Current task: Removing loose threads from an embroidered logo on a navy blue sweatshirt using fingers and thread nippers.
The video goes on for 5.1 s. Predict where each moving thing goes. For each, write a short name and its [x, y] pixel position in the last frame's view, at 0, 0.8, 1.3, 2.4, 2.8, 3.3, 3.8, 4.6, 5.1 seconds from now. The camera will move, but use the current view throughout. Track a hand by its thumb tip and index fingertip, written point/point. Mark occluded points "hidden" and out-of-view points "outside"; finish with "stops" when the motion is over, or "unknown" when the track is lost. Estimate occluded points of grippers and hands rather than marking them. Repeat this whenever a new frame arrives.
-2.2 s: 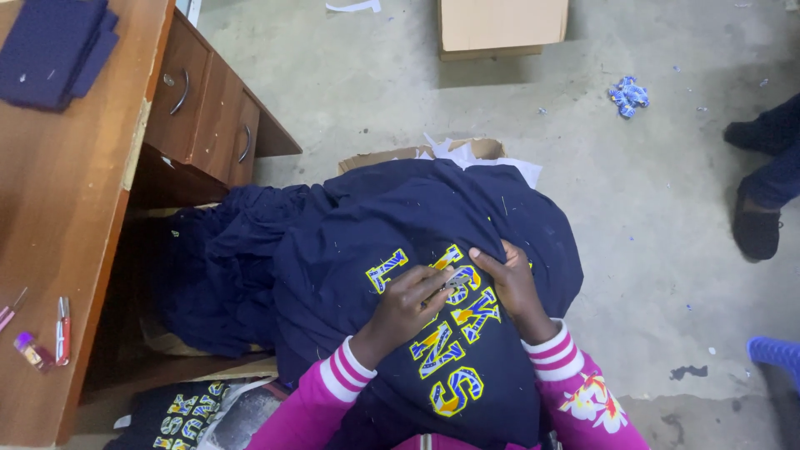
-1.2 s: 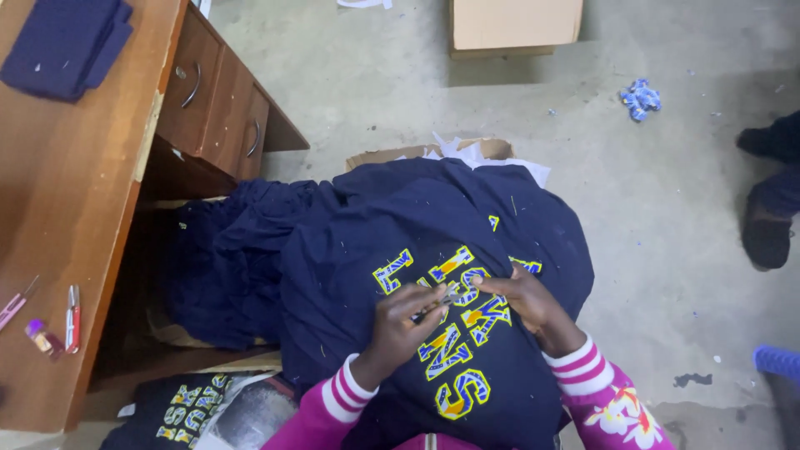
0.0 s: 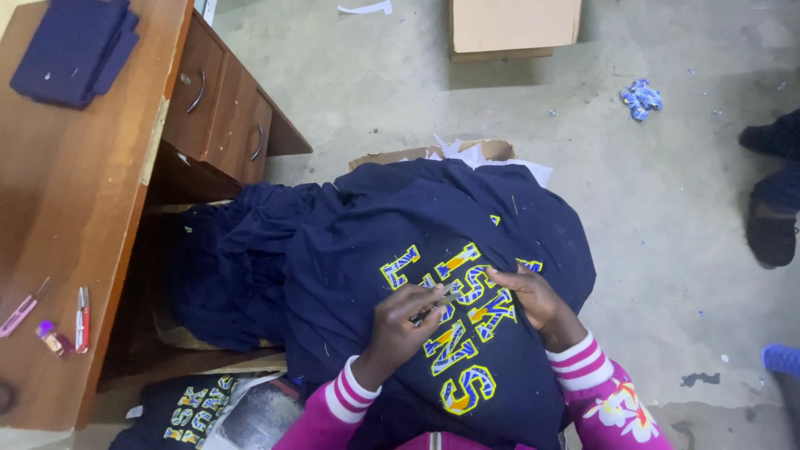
dark metal thread nippers: [438, 301] [486, 394] [408, 337] [413, 364] [409, 366] [419, 360] [415, 351] [387, 323] [381, 300]
left hand: [443, 305]/[444, 286] [484, 403]/[492, 389] [421, 342]/[421, 323] [419, 365]/[417, 350] [414, 365]/[414, 351] [422, 366]/[422, 354] [413, 356]/[416, 342] [395, 327]/[393, 309] [392, 304]/[387, 286]
right hand: [490, 273]/[475, 270] [490, 314]/[506, 311] [514, 298]/[495, 288] [482, 313]/[471, 293] [481, 313]/[469, 292] [479, 312]/[468, 293] [480, 313]/[467, 293] [482, 310]/[469, 283] [479, 309]/[469, 289]

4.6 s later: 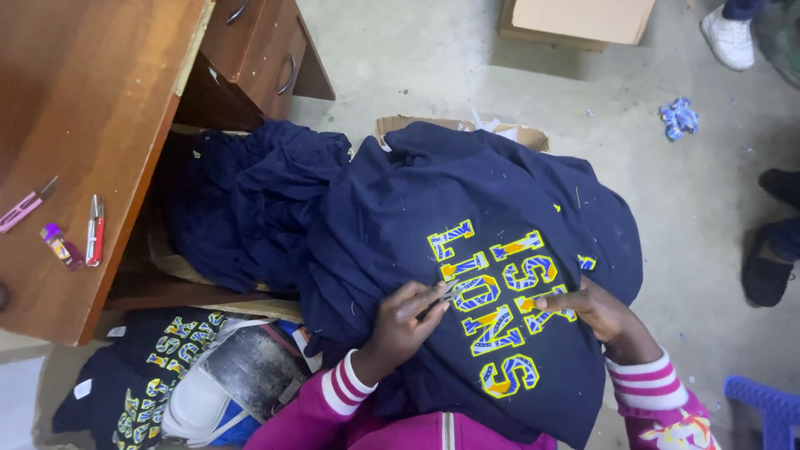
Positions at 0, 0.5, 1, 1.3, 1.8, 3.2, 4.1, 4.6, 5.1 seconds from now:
dark metal thread nippers: [438, 297] [432, 272] [470, 305] [437, 284] [430, 180] [437, 235] [418, 244] [425, 238] [424, 237]
left hand: [444, 303]/[448, 285] [443, 279]/[442, 260] [472, 315]/[479, 301] [448, 296]/[454, 278] [431, 202]/[429, 193] [441, 238]/[441, 223] [422, 247]/[419, 236] [428, 242]/[426, 228] [425, 239]/[425, 228]
right hand: [536, 302]/[519, 271] [534, 300]/[522, 279] [467, 236]/[478, 223] [517, 223]/[501, 234] [525, 225]/[504, 234] [532, 249]/[510, 247] [540, 245]/[511, 251] [532, 241]/[497, 250] [525, 235]/[484, 250]

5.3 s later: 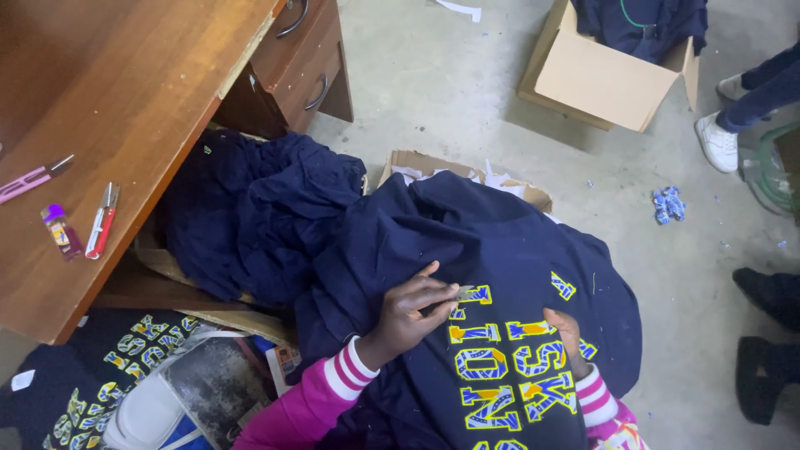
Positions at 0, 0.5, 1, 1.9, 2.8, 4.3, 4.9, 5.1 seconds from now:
dark metal thread nippers: [451, 297] [440, 296] [460, 350] [452, 305] [445, 305] [444, 313] [444, 328] [439, 334]
left hand: [453, 300]/[459, 289] [447, 304]/[447, 288] [458, 357]/[460, 348] [447, 316]/[451, 301] [449, 310]/[455, 299] [447, 322]/[450, 307] [444, 333]/[446, 319] [439, 338]/[441, 324]
right hand: [543, 308]/[503, 312] [540, 301]/[509, 307] [533, 279]/[509, 266] [507, 308]/[500, 296] [507, 312]/[501, 298] [502, 311]/[491, 303] [506, 302]/[484, 312] [505, 302]/[484, 311]

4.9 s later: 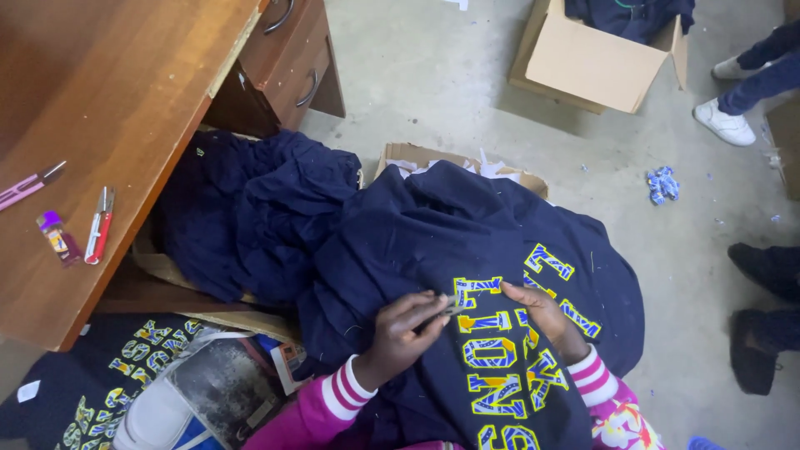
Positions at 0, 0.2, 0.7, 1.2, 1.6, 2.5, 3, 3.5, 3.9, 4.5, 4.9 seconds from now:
dark metal thread nippers: [444, 310] [439, 317] [440, 319] [441, 322] [445, 325] [454, 333] [466, 334] [474, 332] [477, 332] [445, 314] [442, 315]
left hand: [445, 316]/[445, 301] [440, 321]/[440, 306] [441, 322]/[442, 310] [446, 325]/[446, 315] [448, 331]/[449, 325] [461, 341]/[462, 326] [464, 338]/[466, 326] [471, 338]/[477, 331] [473, 337]/[479, 330] [443, 320]/[444, 307] [444, 322]/[444, 307]
right hand: [503, 283]/[483, 295] [503, 283]/[483, 293] [506, 281]/[486, 290] [505, 281]/[485, 291] [503, 300]/[493, 287] [502, 310]/[496, 283] [501, 308]/[494, 283] [507, 297]/[493, 284] [509, 297]/[494, 283] [511, 280]/[490, 287] [512, 278]/[489, 286]

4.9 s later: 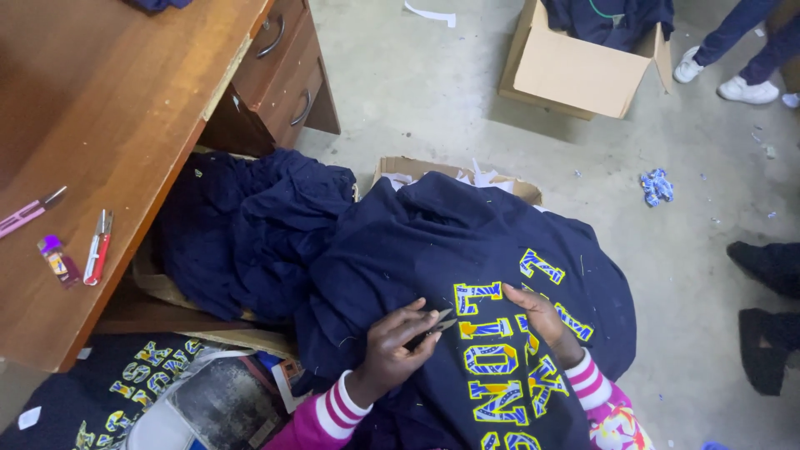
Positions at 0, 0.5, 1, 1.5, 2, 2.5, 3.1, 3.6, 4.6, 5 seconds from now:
dark metal thread nippers: [435, 324] [438, 325] [442, 322] [441, 319] [448, 319] [477, 350] [486, 350] [494, 355] [500, 368] [467, 340]
left hand: [437, 330]/[436, 316] [441, 330]/[440, 317] [443, 327]/[444, 320] [441, 325]/[441, 312] [446, 325]/[447, 317] [470, 358]/[473, 350] [481, 358]/[485, 353] [489, 363]/[492, 360] [493, 372]/[501, 369] [485, 375]/[487, 327]
right hand: [504, 285]/[483, 294] [505, 287]/[484, 295] [506, 288]/[487, 297] [506, 288]/[485, 298] [505, 290]/[484, 301] [516, 325]/[502, 294] [515, 330]/[504, 314] [522, 323]/[505, 313] [520, 318]/[506, 303] [587, 369]/[584, 329]

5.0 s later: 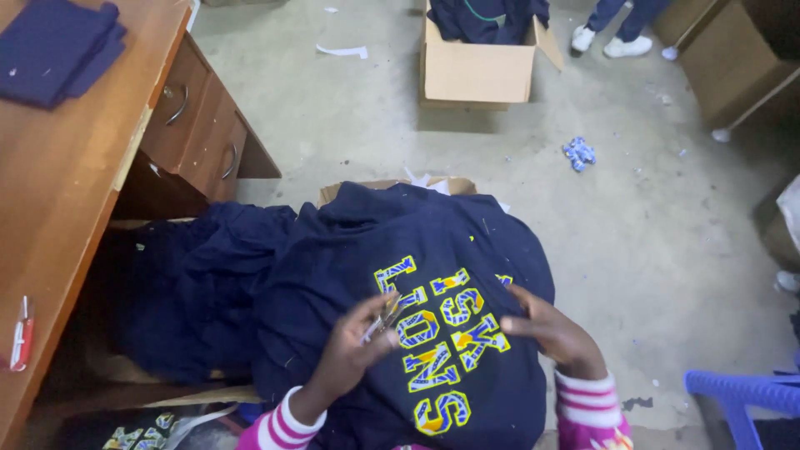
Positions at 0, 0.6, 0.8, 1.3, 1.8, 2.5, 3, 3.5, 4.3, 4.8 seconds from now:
dark metal thread nippers: [382, 319] [441, 439] [435, 410] [453, 427] [463, 381] [476, 327] [479, 328] [457, 319] [467, 378] [464, 374]
left hand: [402, 344]/[400, 303] [455, 437]/[468, 447] [453, 419]/[462, 440] [459, 433]/outside [395, 242]/[395, 217] [473, 345]/[473, 302] [474, 335]/[483, 312] [461, 332]/[466, 305] [464, 391]/[464, 363] [459, 390]/[462, 365]
right hand: [502, 317]/[503, 287] [507, 296]/[499, 285] [532, 287]/[535, 257] [500, 300]/[486, 304] [493, 319]/[496, 308] [502, 316]/[496, 288] [499, 315]/[498, 292] [504, 312]/[497, 288] [482, 340]/[469, 319] [495, 349]/[481, 335]

